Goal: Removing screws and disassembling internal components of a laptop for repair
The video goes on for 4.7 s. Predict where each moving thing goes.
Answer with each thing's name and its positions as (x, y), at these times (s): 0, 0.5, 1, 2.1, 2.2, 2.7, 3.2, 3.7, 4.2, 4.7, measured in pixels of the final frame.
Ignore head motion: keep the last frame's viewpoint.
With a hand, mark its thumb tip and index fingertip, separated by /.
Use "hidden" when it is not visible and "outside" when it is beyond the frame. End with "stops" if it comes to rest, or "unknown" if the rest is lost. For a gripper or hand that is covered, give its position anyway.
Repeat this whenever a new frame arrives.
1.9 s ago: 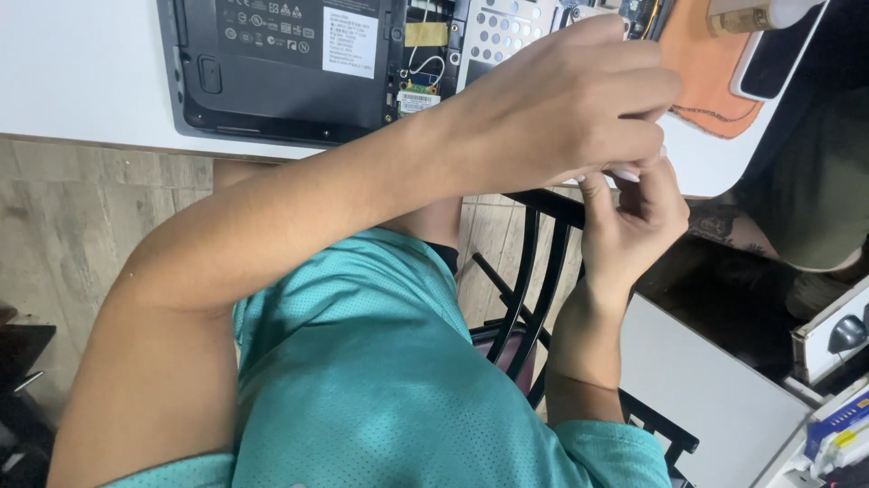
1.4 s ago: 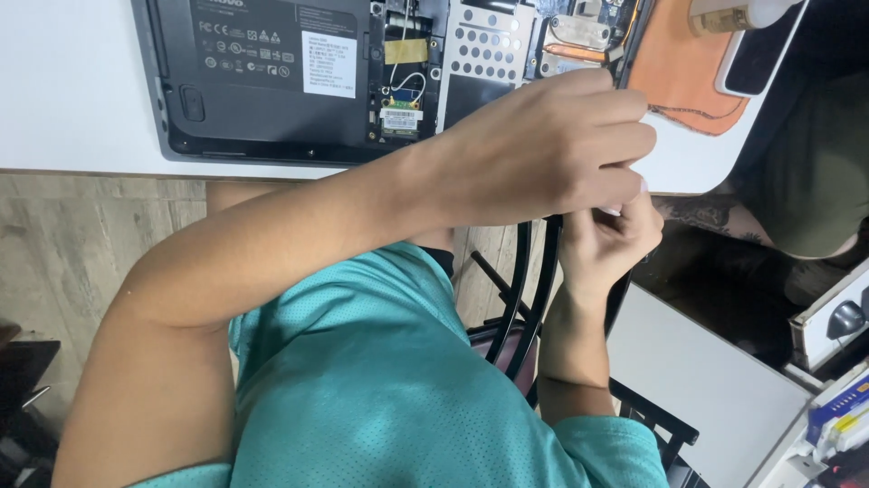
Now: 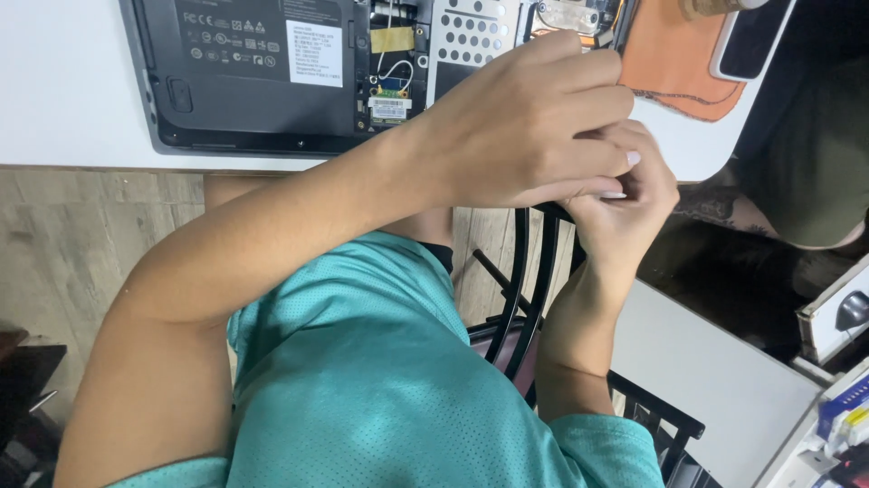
left hand: (638, 170)/(585, 149) (645, 157)/(590, 141) (643, 174)/(595, 157) (642, 184)/(599, 160) (642, 177)/(590, 160) (641, 186)/(602, 164) (634, 167)/(594, 154) (638, 174)/(593, 150) (645, 191)/(618, 175) (639, 187)/(603, 164)
right hand: (572, 152)/(579, 154) (596, 151)/(604, 170) (599, 157)/(594, 153) (600, 173)/(593, 187) (596, 168)/(592, 168) (599, 167)/(595, 142) (581, 160)/(594, 139) (599, 157)/(597, 140) (610, 173)/(597, 166) (608, 169)/(597, 154)

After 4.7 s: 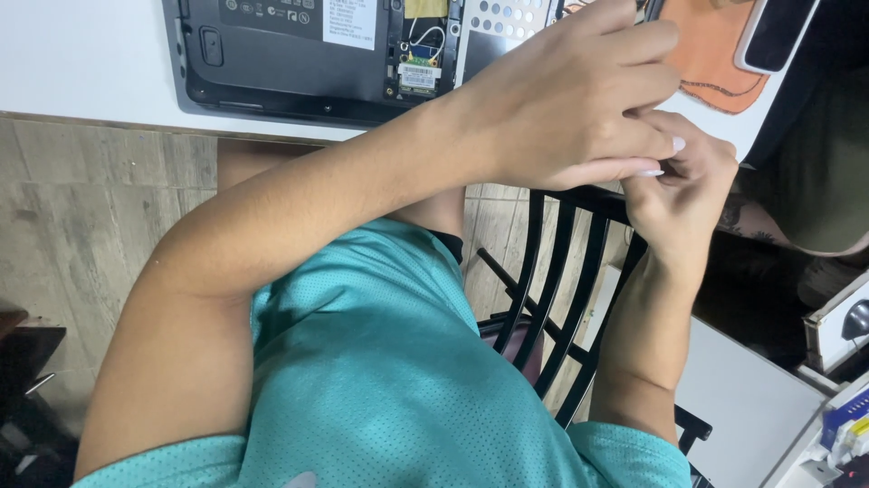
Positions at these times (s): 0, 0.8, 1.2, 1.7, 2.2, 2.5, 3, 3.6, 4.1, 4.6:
green precision screwdriver: hidden hidden hidden hidden hidden (584, 138) (620, 138) (618, 137) (606, 155) (609, 153)
left hand: (672, 160)/(635, 136) (679, 161)/(647, 137) (676, 141)/(648, 126) (673, 145)/(652, 129) (667, 152)/(640, 130) (654, 152)/(653, 135) (579, 145)/(582, 127) (553, 170)/(552, 174) (575, 134)/(594, 171) (579, 147)/(615, 148)
right hand: (635, 149)/(624, 135) (640, 150)/(646, 176) (625, 135)/(634, 136) (598, 133)/(630, 111) (625, 151)/(618, 131) (620, 144)/(616, 133) (603, 134)/(611, 124) (613, 143)/(617, 135) (651, 164)/(611, 143) (615, 158)/(624, 147)

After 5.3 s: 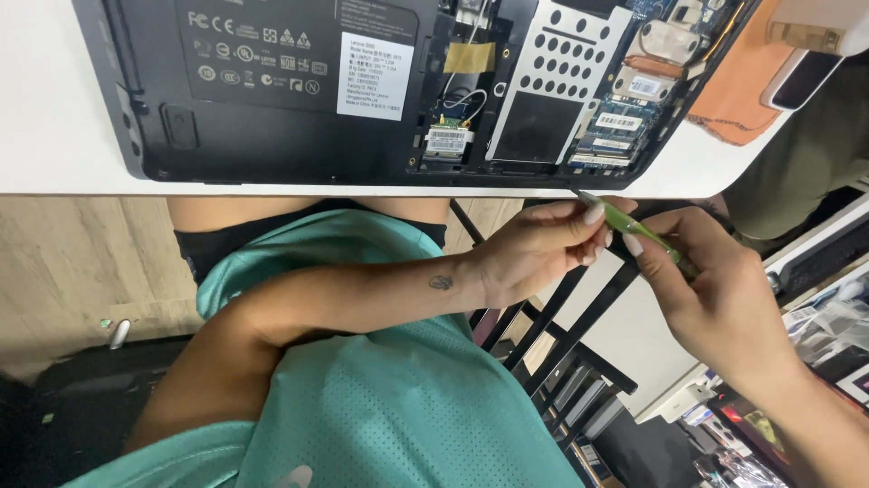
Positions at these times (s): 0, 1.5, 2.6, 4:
green precision screwdriver: (634, 230) (628, 228) (616, 234) (610, 231)
right hand: (637, 245)/(635, 240) (638, 237)/(654, 250) (676, 254)/(645, 267) (646, 247)/(635, 264)

